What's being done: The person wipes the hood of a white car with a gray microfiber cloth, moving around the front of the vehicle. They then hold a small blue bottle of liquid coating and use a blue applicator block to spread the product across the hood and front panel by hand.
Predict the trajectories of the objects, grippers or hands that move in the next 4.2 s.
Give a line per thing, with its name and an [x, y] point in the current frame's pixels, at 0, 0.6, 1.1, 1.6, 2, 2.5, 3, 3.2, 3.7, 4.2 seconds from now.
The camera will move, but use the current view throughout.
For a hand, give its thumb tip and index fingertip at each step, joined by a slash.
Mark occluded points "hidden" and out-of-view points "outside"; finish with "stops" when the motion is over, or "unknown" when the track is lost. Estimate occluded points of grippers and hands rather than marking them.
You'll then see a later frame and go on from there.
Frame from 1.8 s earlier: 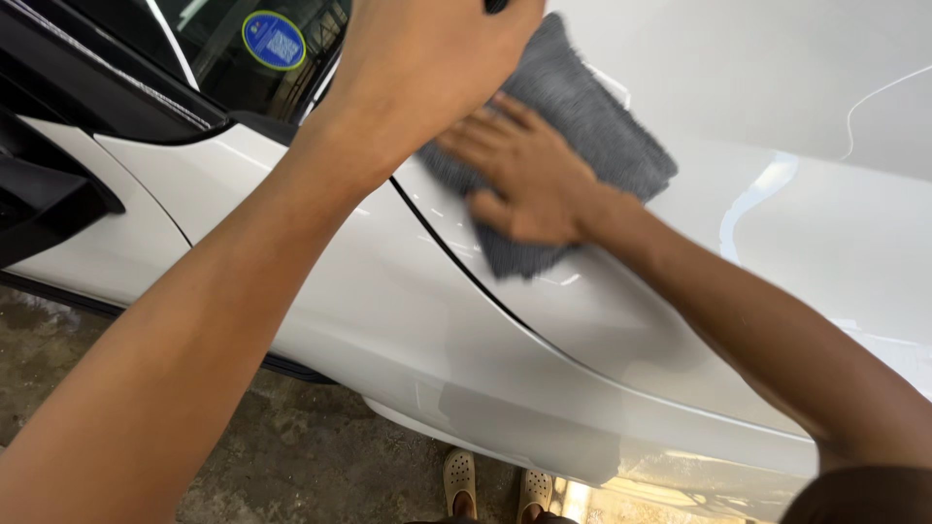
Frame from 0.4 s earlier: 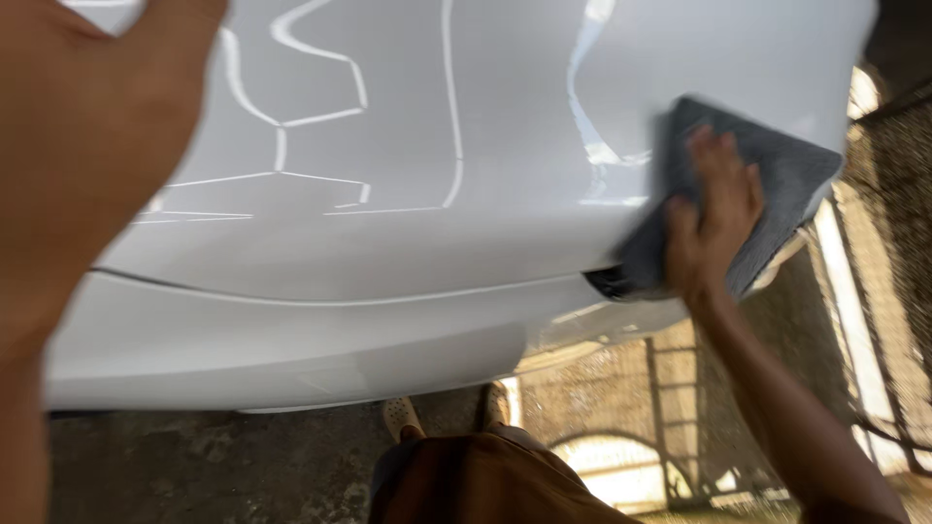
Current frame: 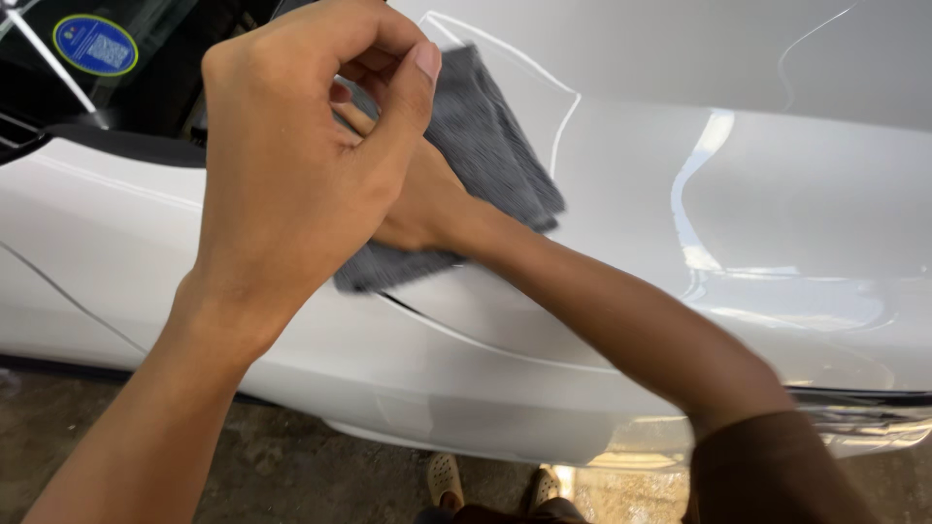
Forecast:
dark gray microfiber cloth: [451, 167] outside [643, 172] outside [739, 309] [511, 274] outside outside outside [812, 182]
left hand: [423, 67]/[422, 80] [420, 20]/[431, 31] [755, 19]/[720, 44] [796, 35]/[763, 62] [788, 135]/[775, 142] [685, 211]/[648, 218] outside outside outside outside
right hand: [323, 201]/[302, 128] [926, 186]/outside [582, 227]/[576, 137] outside [638, 394]/[649, 303] [446, 373]/[419, 309] outside outside outside [843, 265]/[797, 226]

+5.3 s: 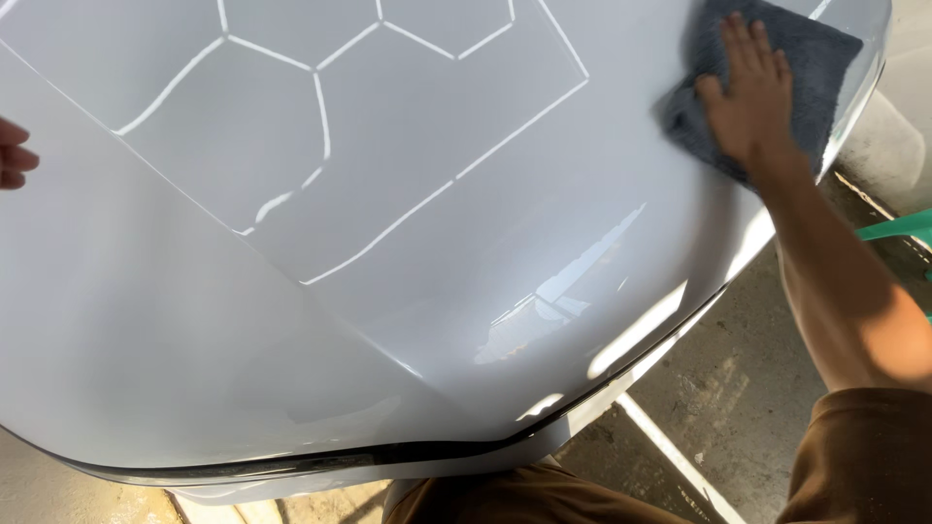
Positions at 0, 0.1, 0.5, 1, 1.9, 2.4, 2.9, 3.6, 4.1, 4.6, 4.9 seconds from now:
dark gray microfiber cloth: [765, 90] [685, 138] [656, 274] [559, 307] [856, 143] [658, 35] outside outside outside hidden hidden
right hand: [668, 89]/[686, 19] [614, 151]/[624, 79] [600, 321]/[593, 250] [531, 389]/[503, 310] outside/[900, 101] outside/[900, 194] [860, 49]/[843, 71] outside outside outside outside

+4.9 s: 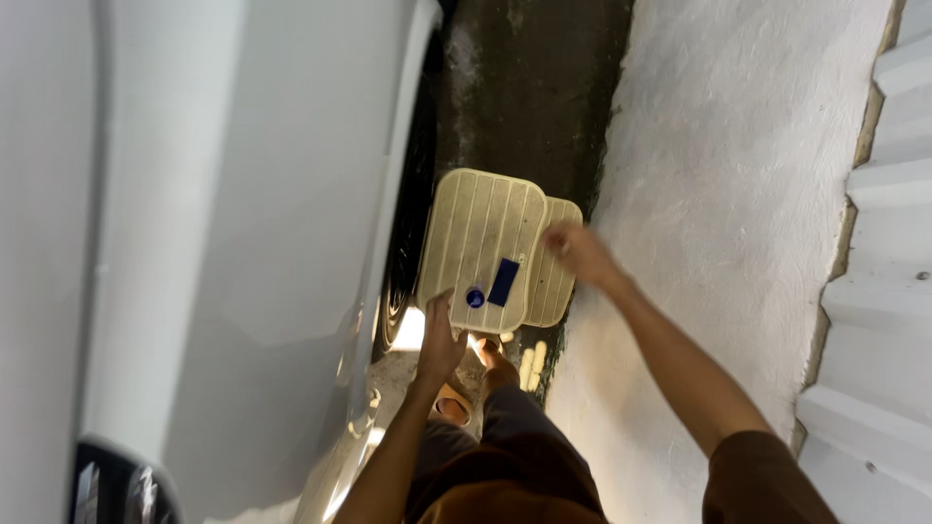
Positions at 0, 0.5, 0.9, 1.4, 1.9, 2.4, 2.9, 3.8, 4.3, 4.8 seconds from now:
small blue bottle: [475, 297] [471, 309] [447, 313] [478, 172] outside hidden hidden hidden hidden hidden
blue applicator block: [502, 281] [495, 300] [492, 278] [545, 108] hidden hidden hidden hidden hidden hidden
left hand: [470, 326]/[453, 281] [484, 313]/[476, 285] [468, 304]/[459, 288] [527, 189]/[474, 116] outside outside unknown
right hand: [543, 241]/[539, 238] [505, 297]/[487, 292] [494, 286]/[483, 255] [539, 174]/[510, 77] outside unknown

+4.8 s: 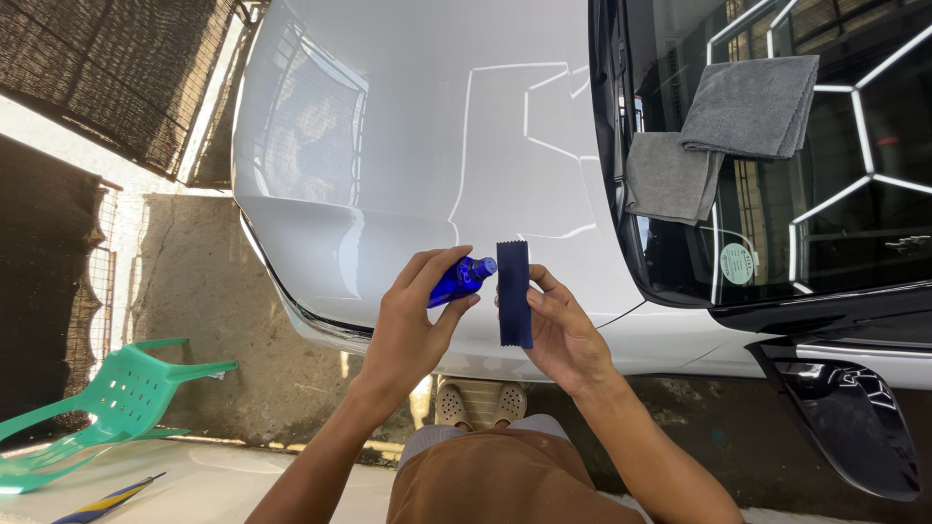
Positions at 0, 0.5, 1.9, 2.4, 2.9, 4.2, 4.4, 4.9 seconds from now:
small blue bottle: [459, 279] [471, 269] [560, 289] [483, 283] [453, 273] [485, 185] [501, 167] [521, 125]
blue applicator block: [513, 294] [519, 294] [604, 275] [559, 272] [557, 272] [579, 161] [594, 115] [612, 52]
left hand: [475, 298]/[468, 246] [465, 284]/[487, 241] [568, 309]/[571, 263] [497, 300]/[491, 261] [466, 289]/[461, 258] [495, 197]/[490, 175] [511, 177]/[507, 156] [530, 132]/[524, 114]
right hand: [532, 294]/[519, 272] [533, 296]/[525, 270] [628, 277]/[607, 256] [579, 274]/[568, 259] [571, 272]/[563, 262] [590, 159]/[587, 156] [602, 112]/[601, 110] [610, 47]/[611, 43]

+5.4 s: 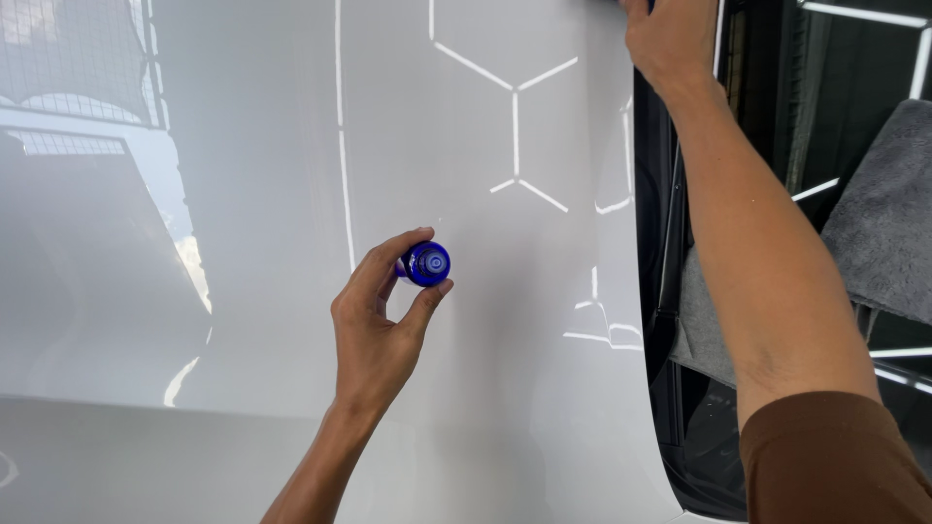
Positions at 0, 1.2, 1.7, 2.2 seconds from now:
small blue bottle: [427, 263] [371, 271] [287, 315] [297, 325]
left hand: [448, 284]/[432, 234] [394, 289]/[367, 240] [318, 329]/[277, 285] [326, 339]/[285, 297]

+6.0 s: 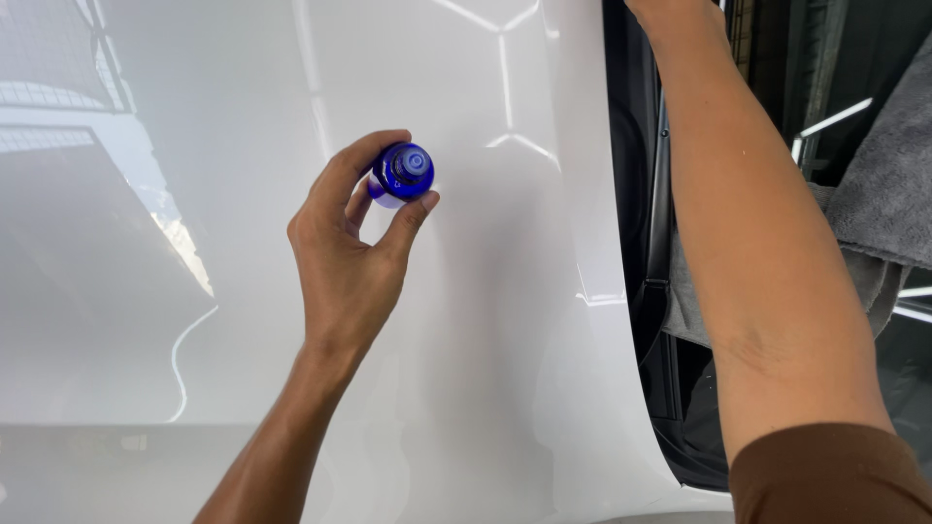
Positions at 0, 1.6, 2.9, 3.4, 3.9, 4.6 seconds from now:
small blue bottle: [403, 172] [226, 285] [251, 279] [252, 280] [248, 281] [240, 284]
blue applicator block: hidden hidden hidden [300, 60] [650, 39] [608, 115]
left hand: [432, 198]/[408, 140] [263, 295]/[217, 257] [289, 292]/[245, 252] [289, 293]/[245, 253] [284, 296]/[245, 254] [279, 301]/[238, 258]

